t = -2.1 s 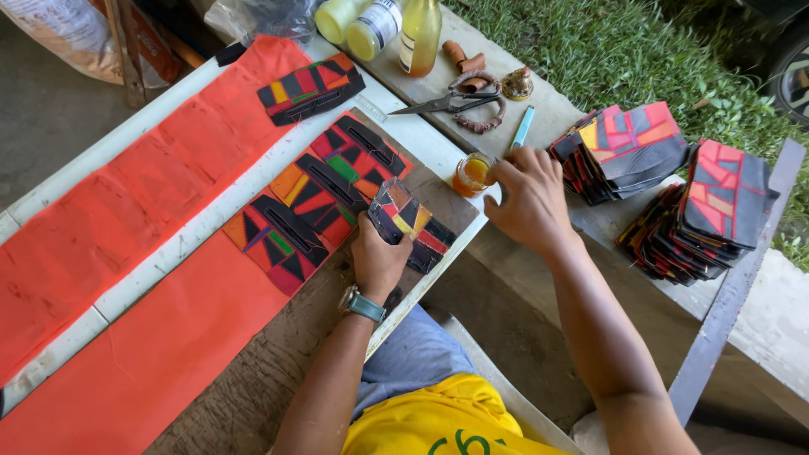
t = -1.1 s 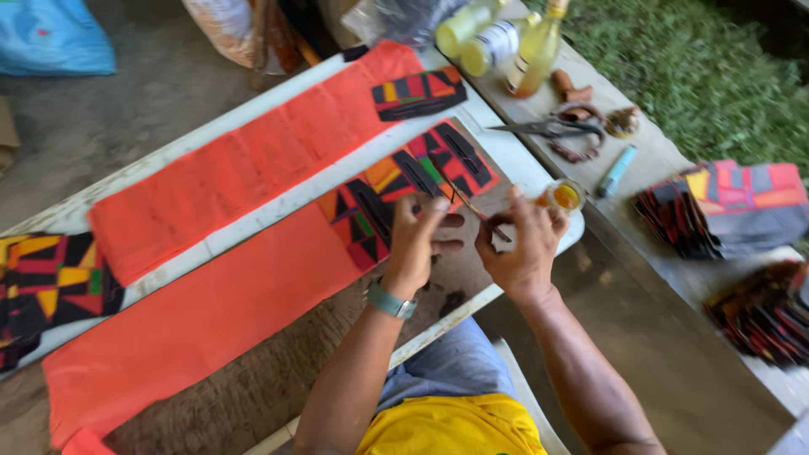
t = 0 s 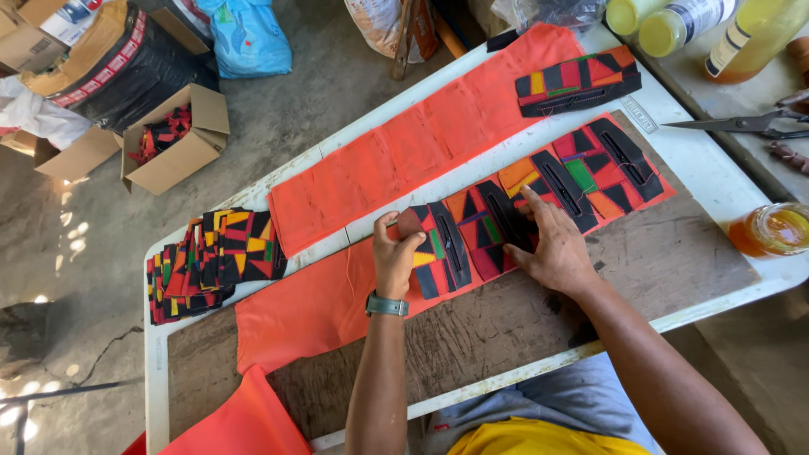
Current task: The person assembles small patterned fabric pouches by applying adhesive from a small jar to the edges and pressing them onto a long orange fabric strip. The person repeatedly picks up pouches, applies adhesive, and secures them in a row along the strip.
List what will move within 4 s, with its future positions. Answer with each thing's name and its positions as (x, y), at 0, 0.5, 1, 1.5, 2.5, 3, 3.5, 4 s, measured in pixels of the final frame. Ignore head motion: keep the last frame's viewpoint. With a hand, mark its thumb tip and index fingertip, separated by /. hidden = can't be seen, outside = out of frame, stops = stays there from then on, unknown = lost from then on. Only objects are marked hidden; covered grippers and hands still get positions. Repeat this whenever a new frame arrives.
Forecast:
patchwork pouch with brown corner patch: (435, 249) (440, 243) (443, 245) (441, 242) (434, 232) stops
left hand: (420, 233)/(399, 213) (423, 226)/(401, 212) (432, 229)/(410, 213) (446, 247)/(410, 216) (334, 237)/(354, 217) (336, 246)/(356, 228) (347, 243)/(364, 227) (351, 240)/(369, 226)
right hand: (510, 250)/(529, 186) (490, 260)/(519, 187) (482, 268)/(510, 190) (485, 265)/(513, 189) (402, 241)/(390, 240) (389, 186)/(378, 198) (420, 142)/(402, 152) (455, 162)/(433, 167)

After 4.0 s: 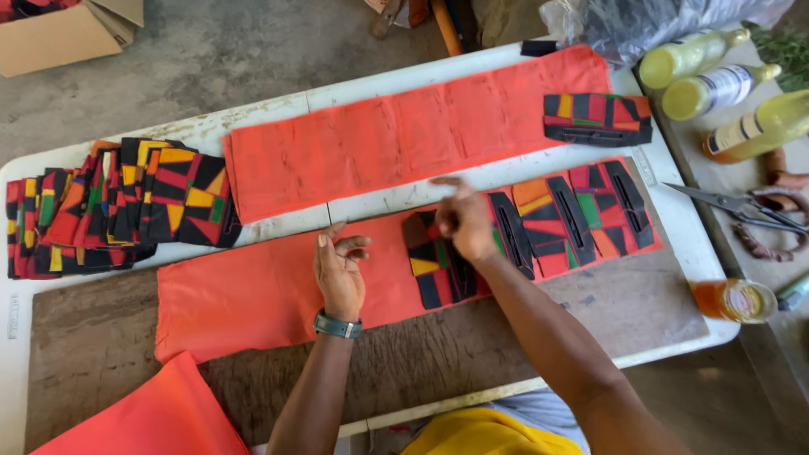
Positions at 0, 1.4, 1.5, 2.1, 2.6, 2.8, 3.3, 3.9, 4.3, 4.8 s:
patchwork pouch with yellow stripe: (597, 119) (597, 119) (597, 119) (597, 119) (597, 119) (597, 119) (596, 121) (588, 216) (642, 344) (623, 308)
left hand: (319, 243)/(341, 227) (312, 243)/(343, 239) (313, 246)/(347, 245) (315, 245)/(345, 243) (423, 307)/(422, 289) outside outside/(402, 423) (560, 243)/(539, 197) (635, 335)/(643, 315) (616, 304)/(618, 269)
right hand: (470, 183)/(436, 179) (405, 281)/(383, 271) (404, 248)/(380, 248) (450, 156)/(422, 157) (475, 240)/(478, 221) (551, 193)/(563, 167) (564, 151)/(605, 84) (625, 230)/(692, 185) (779, 318)/(772, 284) (792, 340)/(787, 287)

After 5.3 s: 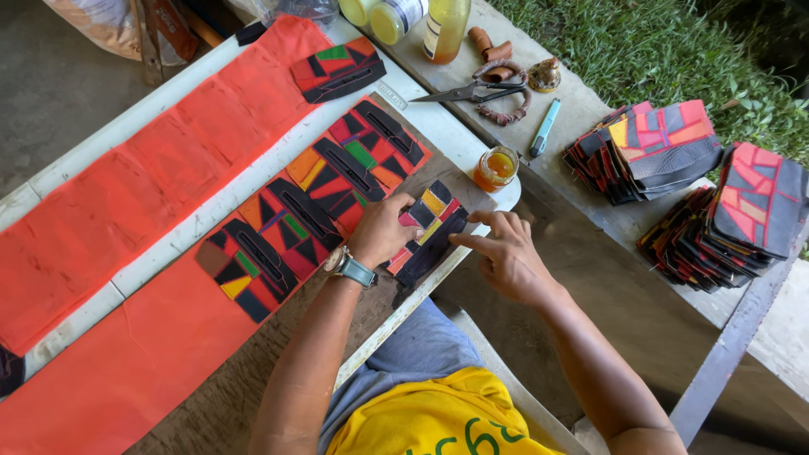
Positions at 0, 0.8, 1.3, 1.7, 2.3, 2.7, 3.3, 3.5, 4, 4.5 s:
left hand: (422, 232)/(412, 202) (421, 232)/(413, 200) (427, 229)/(418, 189) (426, 237)/(430, 201) (425, 234)/(427, 199) (425, 237)/(427, 200) stops
right hand: (491, 260)/(454, 240) (490, 278)/(476, 222) (521, 180)/(495, 157) (539, 202)/(517, 182) (482, 288)/(470, 222) (459, 310)/(446, 254) (524, 180)/(507, 151) (531, 185)/(505, 156) (494, 276)/(478, 206) (460, 321)/(428, 265)

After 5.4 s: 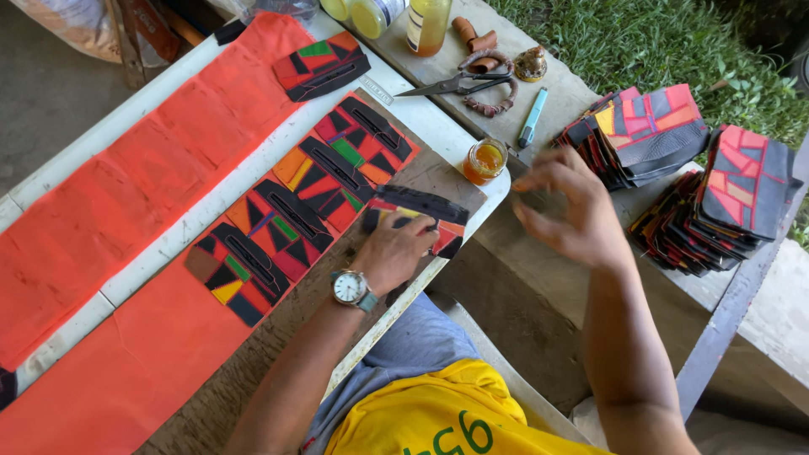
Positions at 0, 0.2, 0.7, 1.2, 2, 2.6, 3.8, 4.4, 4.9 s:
patchwork pouch with yellow stripe: (416, 220) (432, 218) (414, 202) (413, 207) (430, 214) (439, 217) (436, 225) stops
left hand: (421, 250)/(432, 242) (443, 242)/(446, 240) (408, 235)/(421, 228) (413, 240)/(428, 225) (432, 234)/(430, 224) (418, 244)/(436, 219) (431, 241)/(429, 200) (426, 226)/(411, 185) (427, 223)/(417, 201)
right hand: (518, 216)/(522, 189) (545, 241)/(552, 197) (499, 267)/(484, 205) (474, 283)/(452, 226) (516, 175)/(491, 153) (517, 265)/(499, 205) (503, 198)/(509, 177) (503, 238)/(497, 212) (462, 294)/(449, 238)

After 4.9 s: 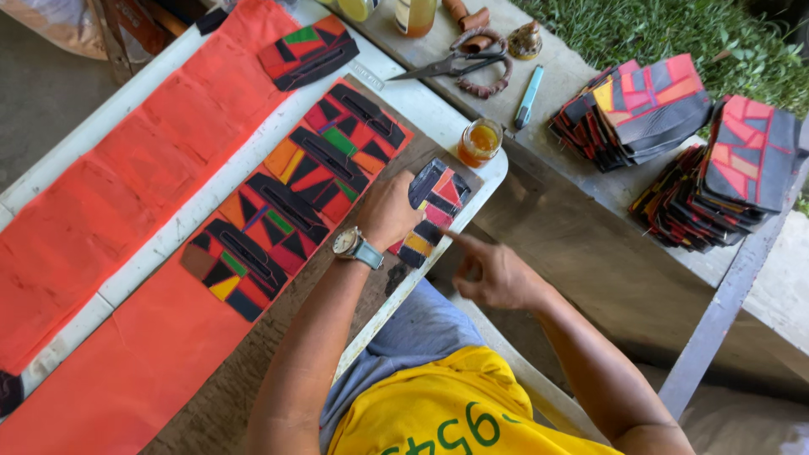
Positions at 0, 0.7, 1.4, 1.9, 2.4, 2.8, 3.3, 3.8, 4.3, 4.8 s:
patchwork pouch with yellow stripe: (429, 211) (378, 209) (408, 190) (409, 188) (410, 189) (411, 200) (423, 212) (324, 226) (86, 364) (177, 341)
left hand: (423, 212)/(412, 190) (376, 207)/(330, 202) (431, 216)/(425, 197) (426, 212)/(427, 192) (420, 205)/(429, 194) (421, 213)/(424, 181) (311, 255)/(289, 234) (307, 291)/(279, 260) (70, 388)/(17, 381) (145, 339)/(110, 336)
right hand: (461, 283)/(446, 227) (473, 171)/(477, 132) (477, 170)/(477, 137) (490, 258)/(476, 187) (469, 268)/(449, 206) (462, 258)/(449, 228) (457, 232)/(424, 180) (353, 245)/(370, 162) (272, 242)/(267, 170) (269, 259)/(251, 196)

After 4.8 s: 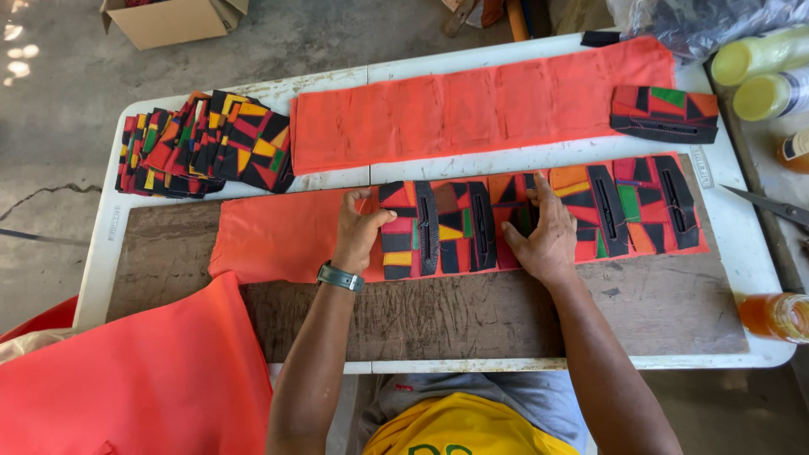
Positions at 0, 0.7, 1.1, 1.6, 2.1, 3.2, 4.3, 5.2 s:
left hand: (390, 211)/(371, 191) (397, 217)/(377, 196) (409, 283)/(375, 227) (381, 264)/(360, 228) (352, 245)/(346, 222) (362, 251)/(346, 217) (360, 254)/(340, 218) (354, 245)/(342, 222)
right hand: (506, 227)/(543, 173) (507, 227)/(544, 174) (489, 241)/(517, 186) (403, 236)/(395, 216) (363, 249)/(346, 239) (414, 127)/(398, 133) (428, 220)/(407, 216) (351, 202)/(338, 218)

